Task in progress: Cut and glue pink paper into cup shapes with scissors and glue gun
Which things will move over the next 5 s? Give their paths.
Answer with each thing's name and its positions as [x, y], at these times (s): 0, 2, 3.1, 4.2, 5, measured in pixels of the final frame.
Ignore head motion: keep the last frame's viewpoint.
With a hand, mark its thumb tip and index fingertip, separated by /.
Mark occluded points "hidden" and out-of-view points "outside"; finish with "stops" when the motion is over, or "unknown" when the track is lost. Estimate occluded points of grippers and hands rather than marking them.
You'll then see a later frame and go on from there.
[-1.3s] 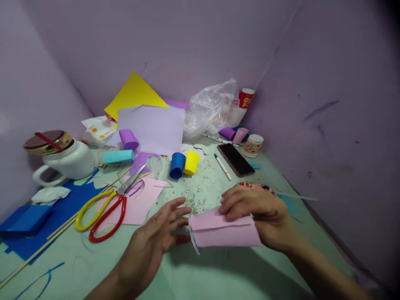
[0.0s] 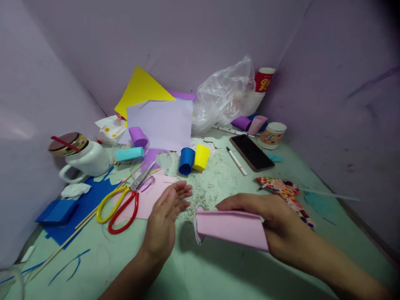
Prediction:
large pink paper cup: [230, 229] [220, 238] [213, 215] [158, 192] [189, 199]
yellow paper cup: [201, 157] [201, 157] [201, 157] hidden [218, 193]
left hand: [176, 186]/[188, 186] [216, 218]/[216, 219] [210, 214]/[192, 185] [172, 193]/[163, 183] [200, 208]/[188, 189]
right hand: [231, 225]/[215, 219] [227, 288]/[205, 216] [218, 236]/[206, 201] unknown

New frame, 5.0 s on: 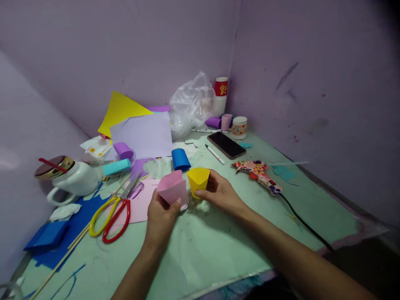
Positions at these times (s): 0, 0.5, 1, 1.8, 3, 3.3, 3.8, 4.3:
large pink paper cup: [173, 191] [186, 211] [194, 235] [177, 235] [189, 230] [185, 227] [177, 199] [179, 201]
yellow paper cup: [198, 182] [220, 203] [225, 227] [217, 228] [223, 220] [230, 197] [204, 159] [200, 156]
left hand: [184, 196]/[174, 185] [200, 221]/[191, 209] [213, 239]/[203, 228] [203, 236]/[190, 228] [213, 238]/[199, 225] [205, 237]/[194, 228] [188, 208]/[185, 195] [189, 210]/[188, 201]
right hand: [193, 194]/[195, 178] [217, 221]/[215, 195] [222, 247]/[215, 218] [219, 245]/[213, 220] [222, 235]/[216, 212] [223, 212]/[223, 197] [199, 169]/[206, 161] [204, 166]/[203, 159]

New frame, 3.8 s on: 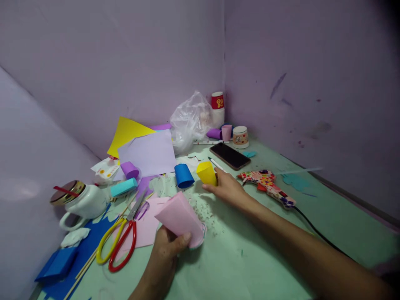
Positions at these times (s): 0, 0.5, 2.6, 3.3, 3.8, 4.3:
large pink paper cup: [181, 220] [184, 222] [202, 207] [196, 219] [204, 198] [207, 192]
yellow paper cup: [207, 173] [203, 171] [198, 167] stops
red and yellow scissors: [123, 231] [123, 231] [131, 220] [171, 229] [146, 225] [157, 231]
left hand: [192, 230]/[190, 214] [193, 232]/[194, 221] [155, 213]/[147, 212] [186, 220]/[169, 214] [158, 218]/[157, 211] [151, 237]/[162, 216]
right hand: [203, 184]/[210, 174] [208, 181]/[207, 173] [198, 201]/[195, 196] [190, 232]/[185, 213] [203, 198]/[197, 190] [207, 194]/[201, 183]

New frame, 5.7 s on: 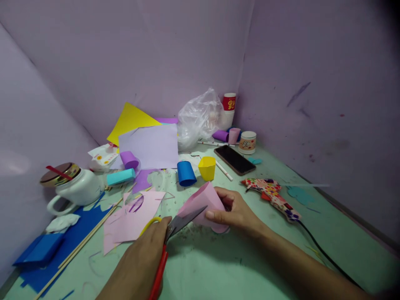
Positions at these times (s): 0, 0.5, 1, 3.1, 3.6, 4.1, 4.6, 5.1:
large pink paper cup: [206, 208] [208, 208] [206, 209] [205, 218] [206, 220] [204, 219] [201, 213] [196, 225]
red and yellow scissors: [166, 234] [166, 233] [167, 232] [172, 237] [173, 237] [171, 233] [132, 212] [126, 222]
pink paper loop strip: hidden hidden hidden hidden [191, 227] [182, 242] [165, 232] [165, 232]
right hand: [205, 216]/[197, 198] [206, 215]/[198, 199] [205, 218]/[197, 202] [200, 229]/[197, 226] [197, 230]/[200, 225] [197, 229]/[194, 218] [199, 223]/[195, 202] [191, 259]/[188, 193]

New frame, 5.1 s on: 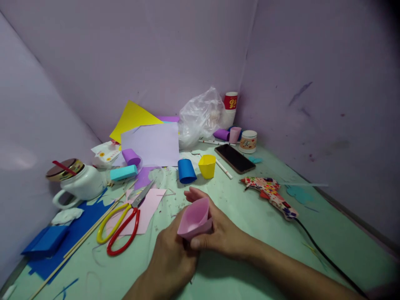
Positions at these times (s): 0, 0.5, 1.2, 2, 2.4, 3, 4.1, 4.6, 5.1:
large pink paper cup: [195, 220] [199, 216] [229, 271] [202, 252] [190, 244] [191, 244] hidden hidden [196, 245]
yellow paper cup: [207, 166] [207, 166] [206, 164] [232, 252] [219, 245] [220, 244] [236, 254] [235, 254] [235, 242]
left hand: [196, 235]/[197, 211] [198, 236]/[196, 209] [237, 292]/[229, 259] unknown
right hand: [189, 251]/[188, 189] [190, 247]/[187, 193] [198, 169]/[211, 147] [229, 269]/[220, 225] [220, 272]/[215, 223] [224, 271]/[221, 214] [239, 275]/[230, 254] [240, 274]/[230, 253] [242, 260]/[237, 246]

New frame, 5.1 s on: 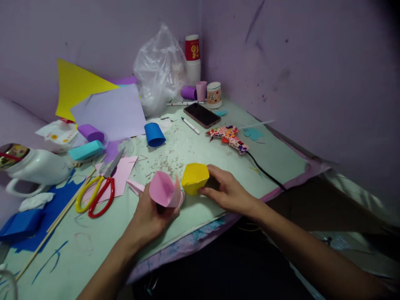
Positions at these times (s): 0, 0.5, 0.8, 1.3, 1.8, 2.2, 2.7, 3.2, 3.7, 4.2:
large pink paper cup: [166, 191] [146, 188] [156, 184] [159, 178] [168, 171] [162, 156] [162, 173] [167, 165] stops
yellow paper cup: [194, 178] [175, 127] [182, 123] stops
left hand: [177, 202]/[170, 190] [155, 207]/[155, 181] [157, 202]/[163, 182] [156, 182]/[156, 176] unknown
right hand: [200, 189]/[196, 181] [175, 126]/[178, 123] [158, 166]/[155, 143] [158, 183]/[157, 170] [161, 170]/[164, 164] [161, 169]/[155, 147] [158, 179]/[159, 168] [162, 166]/[159, 160] [163, 166]/[162, 162] [163, 163]/[161, 157]

